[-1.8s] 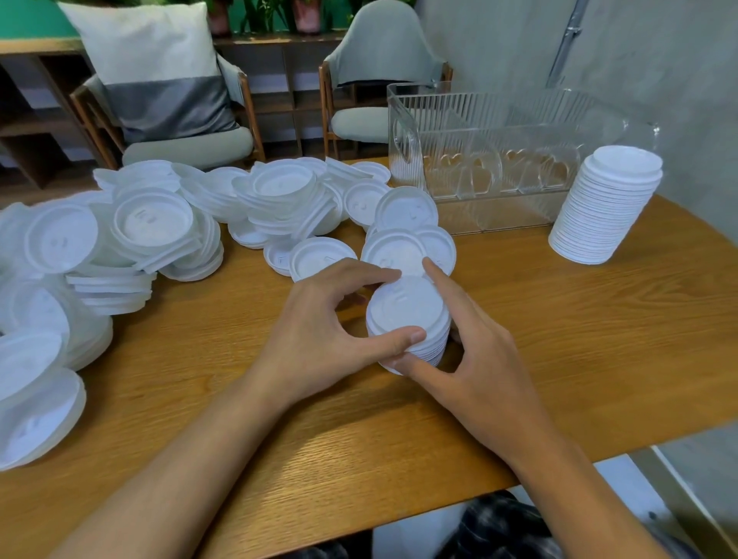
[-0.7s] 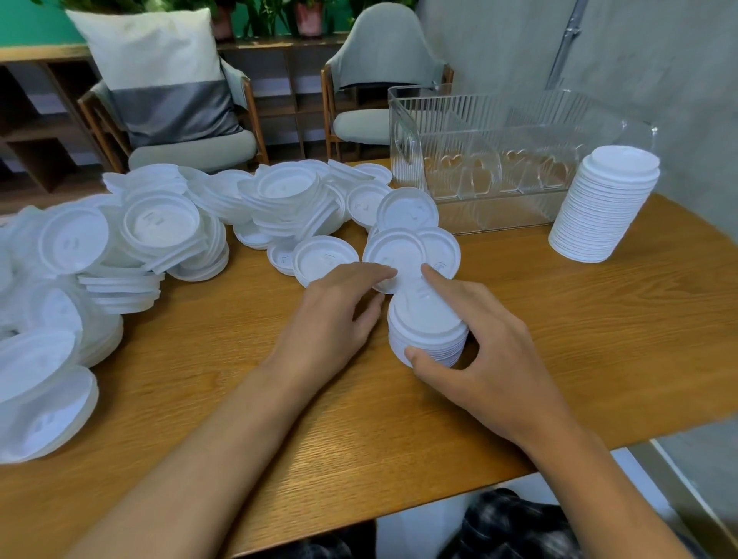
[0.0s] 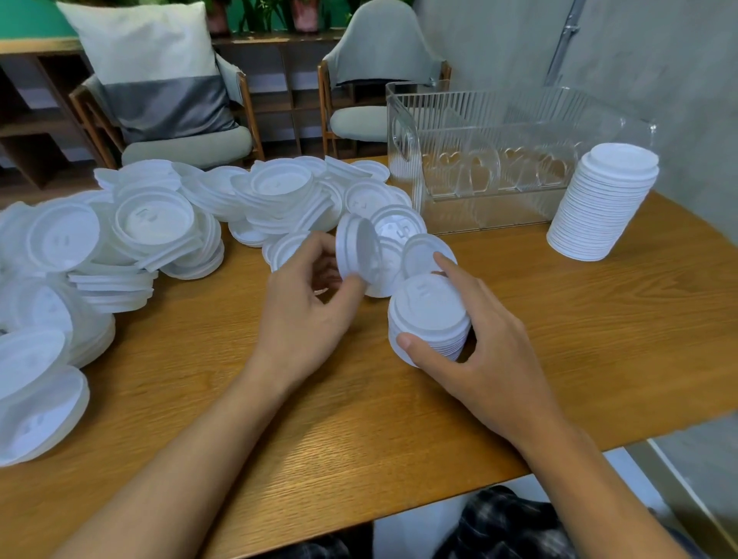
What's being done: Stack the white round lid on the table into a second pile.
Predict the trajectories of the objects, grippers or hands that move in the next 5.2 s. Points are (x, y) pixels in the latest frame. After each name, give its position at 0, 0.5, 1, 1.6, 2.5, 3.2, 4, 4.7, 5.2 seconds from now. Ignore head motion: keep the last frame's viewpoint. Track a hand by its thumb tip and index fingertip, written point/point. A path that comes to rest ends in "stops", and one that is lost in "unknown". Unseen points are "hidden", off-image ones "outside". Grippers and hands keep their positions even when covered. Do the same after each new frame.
short stack of white lids: (429, 324) (416, 339) (412, 343) (411, 337) (444, 332) (444, 328) (443, 331) (440, 329) (444, 321)
white round lid: (359, 250) (384, 299) (394, 307) (409, 311) (444, 312) (444, 312) hidden hidden hidden
white round lid: (428, 256) (428, 256) (428, 256) (428, 256) (448, 269) (431, 236) (433, 291) (440, 304) (444, 300)
left hand: (358, 275)/(360, 264) (356, 254)/(377, 248) (423, 321)/(404, 273) (423, 345)/(406, 252) (390, 294)/(421, 259) (412, 251)/(415, 251) (424, 289)/(418, 269) (456, 332)/(433, 276) (379, 290)/(381, 273)
right hand: (404, 341)/(433, 259) (391, 356)/(410, 259) (390, 361)/(404, 275) (390, 365)/(415, 265) (425, 360)/(450, 267) (419, 354)/(450, 270) (420, 349)/(444, 262) (418, 363)/(445, 261) (421, 345)/(452, 258)

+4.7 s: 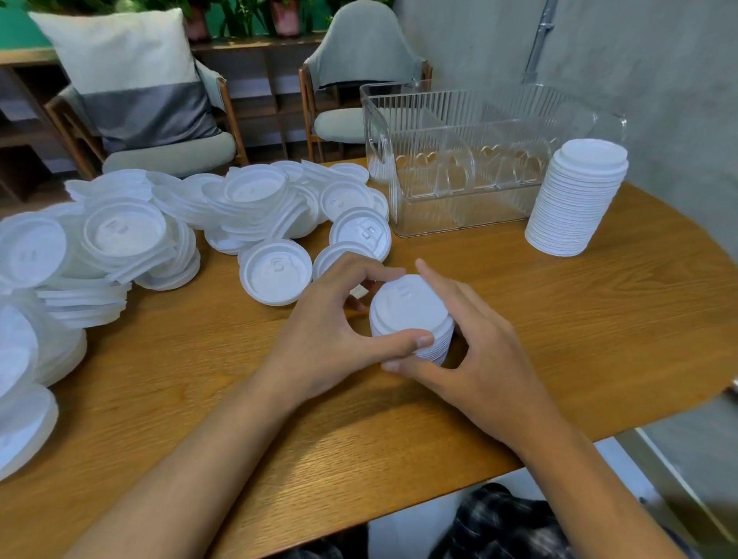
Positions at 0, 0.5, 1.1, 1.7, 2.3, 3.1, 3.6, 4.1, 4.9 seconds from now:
short stack of white lids: (413, 331) (417, 323) (418, 324) (418, 327) (413, 322) (428, 314) (423, 312) (427, 310) (429, 315)
white round lid: (343, 260) (350, 268) (363, 270) (397, 276) (412, 294) (426, 288) (426, 288) (426, 288) hidden
white round lid: (361, 233) (361, 233) (361, 233) (361, 233) (361, 233) (361, 233) (361, 264) (362, 241) (420, 276)
left hand: (427, 334)/(405, 278) (355, 294)/(357, 276) (361, 293)/(363, 271) (380, 282)/(381, 253) (420, 321)/(404, 265) (364, 294)/(377, 251) (368, 292)/(370, 275) (351, 262)/(345, 219) (409, 294)/(402, 262)
right hand: (390, 367)/(417, 262) (394, 348)/(424, 259) (396, 341)/(423, 261) (395, 342)/(437, 240) (394, 345)/(432, 244) (405, 338)/(434, 251) (400, 335)/(429, 252) (407, 327)/(438, 245) (406, 327)/(439, 243)

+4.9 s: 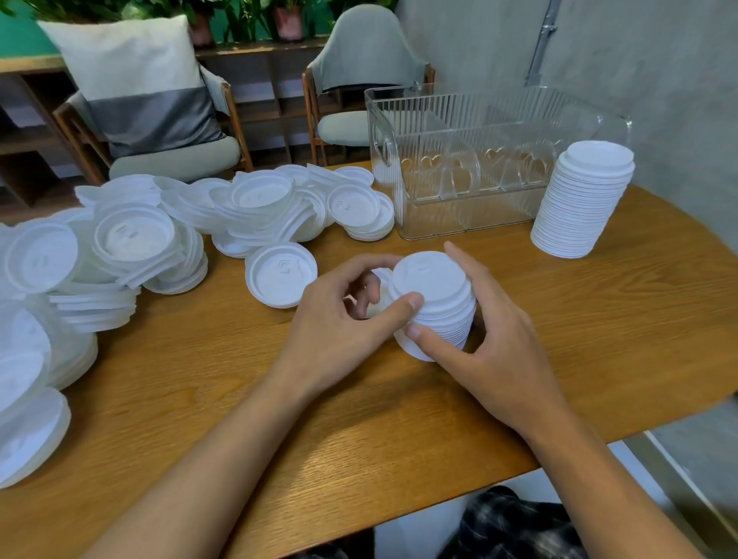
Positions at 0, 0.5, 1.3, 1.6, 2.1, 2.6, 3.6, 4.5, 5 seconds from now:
short stack of white lids: (436, 318) (421, 321) (422, 321) (420, 322) (428, 313) (429, 313) (423, 323) (418, 320) (416, 320)
white round lid: (429, 280) (420, 293) (422, 293) (419, 296) (429, 289) (429, 289) hidden hidden hidden
white round lid: (378, 290) (378, 290) (378, 290) (378, 290) (365, 294) (363, 290) (407, 273) (417, 290) (416, 290)
left hand: (416, 297)/(409, 265) (434, 317)/(417, 264) (432, 316)/(414, 261) (429, 331)/(414, 269) (377, 303)/(381, 283) (368, 310)/(381, 287) (410, 279)/(393, 255) (435, 317)/(412, 258) (434, 320)/(416, 265)
right hand: (413, 330)/(446, 246) (408, 340)/(428, 252) (404, 345)/(436, 248) (406, 344)/(423, 258) (411, 336)/(432, 258) (412, 338)/(433, 257) (407, 333)/(435, 244) (405, 336)/(440, 238) (396, 353)/(420, 258)

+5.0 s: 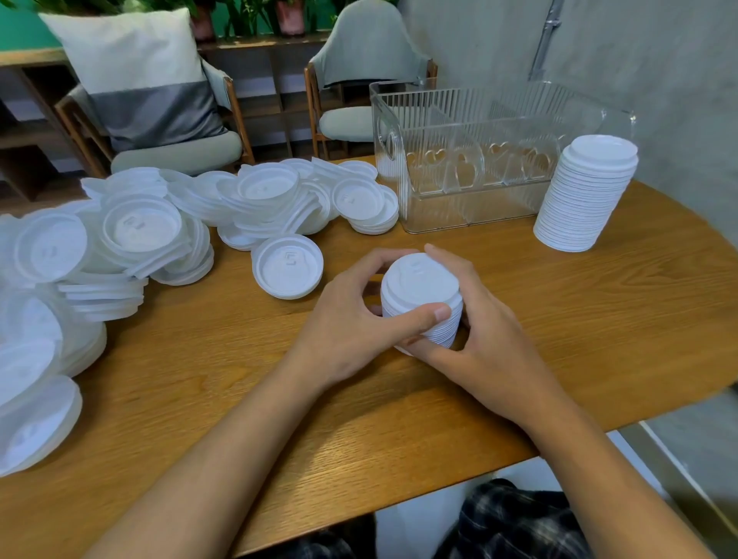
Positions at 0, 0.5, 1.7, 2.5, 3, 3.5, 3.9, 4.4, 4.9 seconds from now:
short stack of white lids: (422, 310) (378, 296) (345, 293) (331, 303) (333, 301) (336, 300) (349, 288) (348, 287) (339, 298)
white round lid: (421, 282) (382, 263) (382, 263) hidden hidden hidden hidden hidden hidden
white round lid: (288, 265) (284, 265) (290, 250) (308, 265) (317, 267) (314, 271) (331, 263) stops
white round lid: hidden hidden (227, 282) (227, 282) (227, 282) (227, 282) (247, 275) (256, 253) (286, 248)
left hand: (440, 310)/(422, 256) (305, 296)/(300, 277) (280, 258)/(275, 218) (335, 286)/(306, 221) (353, 284)/(325, 236) (333, 284)/(318, 238) (294, 301)/(301, 281) (285, 280)/(284, 254) (275, 254)/(278, 218)
right hand: (403, 342)/(427, 249) (358, 325)/(380, 236) (325, 294)/(350, 222) (319, 310)/(342, 219) (322, 312)/(343, 224) (320, 316)/(334, 241) (333, 303)/(348, 237) (331, 293)/(350, 235) (323, 299)/(349, 216)

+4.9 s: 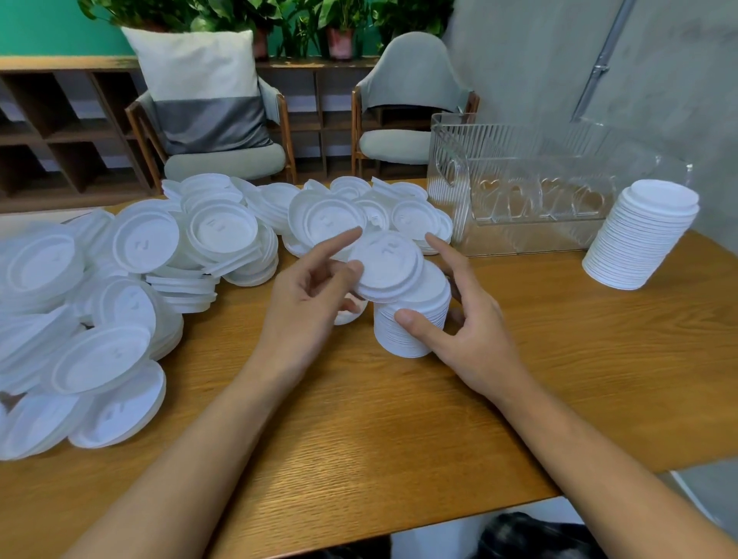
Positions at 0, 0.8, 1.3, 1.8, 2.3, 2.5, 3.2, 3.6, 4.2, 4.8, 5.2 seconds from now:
white round lid: (384, 264) (405, 284) (404, 288) (419, 282) (419, 282) (419, 282) (419, 282) hidden hidden hidden hidden
white round lid: (347, 307) (347, 307) (347, 307) (340, 295) (356, 254) (352, 258) (366, 276) (391, 277) (405, 286) (405, 288) (423, 281)
left hand: (355, 267)/(359, 234) (412, 304)/(391, 257) (406, 306)/(396, 264) (357, 316)/(353, 310) (331, 252)/(330, 230) (331, 251)/(337, 221) (337, 260)/(357, 245) (352, 259)/(371, 264) (406, 297)/(393, 256) (416, 311)/(403, 265) (384, 286)/(386, 258)
right hand: (398, 312)/(426, 238) (393, 327)/(418, 243) (392, 331)/(409, 262) (405, 317)/(425, 254) (409, 309)/(425, 256) (405, 311)/(426, 244) (395, 323)/(414, 246) (396, 322)/(411, 253) (394, 326)/(414, 246) (391, 332)/(409, 260) (394, 329)/(414, 259)

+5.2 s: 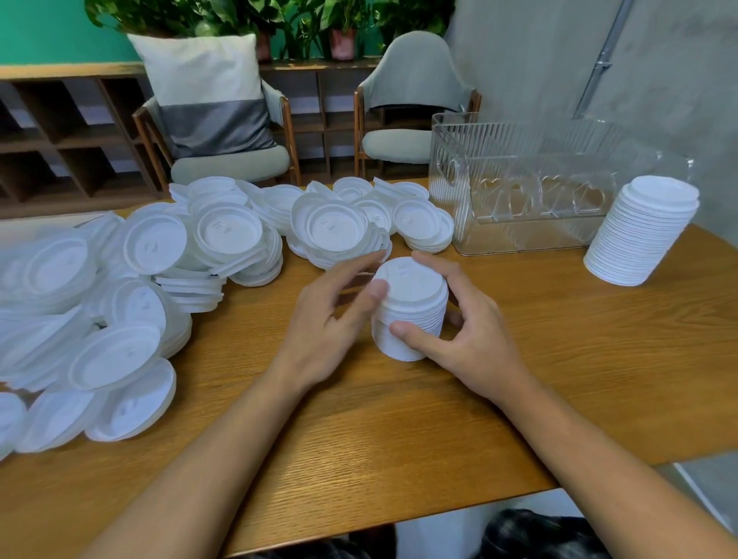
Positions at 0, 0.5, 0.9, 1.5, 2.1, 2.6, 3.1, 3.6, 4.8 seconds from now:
short stack of white lids: (409, 311) (424, 303) (424, 303) (421, 306) (410, 316) (410, 318) (408, 317) (409, 313) (415, 306)
white round lid: (337, 227) (337, 227) (325, 234) (381, 250) (404, 277) (397, 277) (402, 279) (408, 279) (416, 276)
left hand: (385, 284)/(387, 256) (324, 276)/(336, 244) (330, 271)/(333, 255) (360, 260)/(359, 224) (389, 307)/(396, 242) (415, 300)/(398, 252) (418, 299)/(399, 250) (422, 304)/(402, 253) (307, 278)/(318, 249)
right hand: (395, 326)/(414, 257) (407, 316)/(431, 253) (404, 314)/(430, 251) (404, 305)/(433, 235) (399, 316)/(415, 249) (399, 318)/(416, 249) (393, 324)/(421, 241) (396, 323)/(418, 246) (397, 323)/(419, 252)

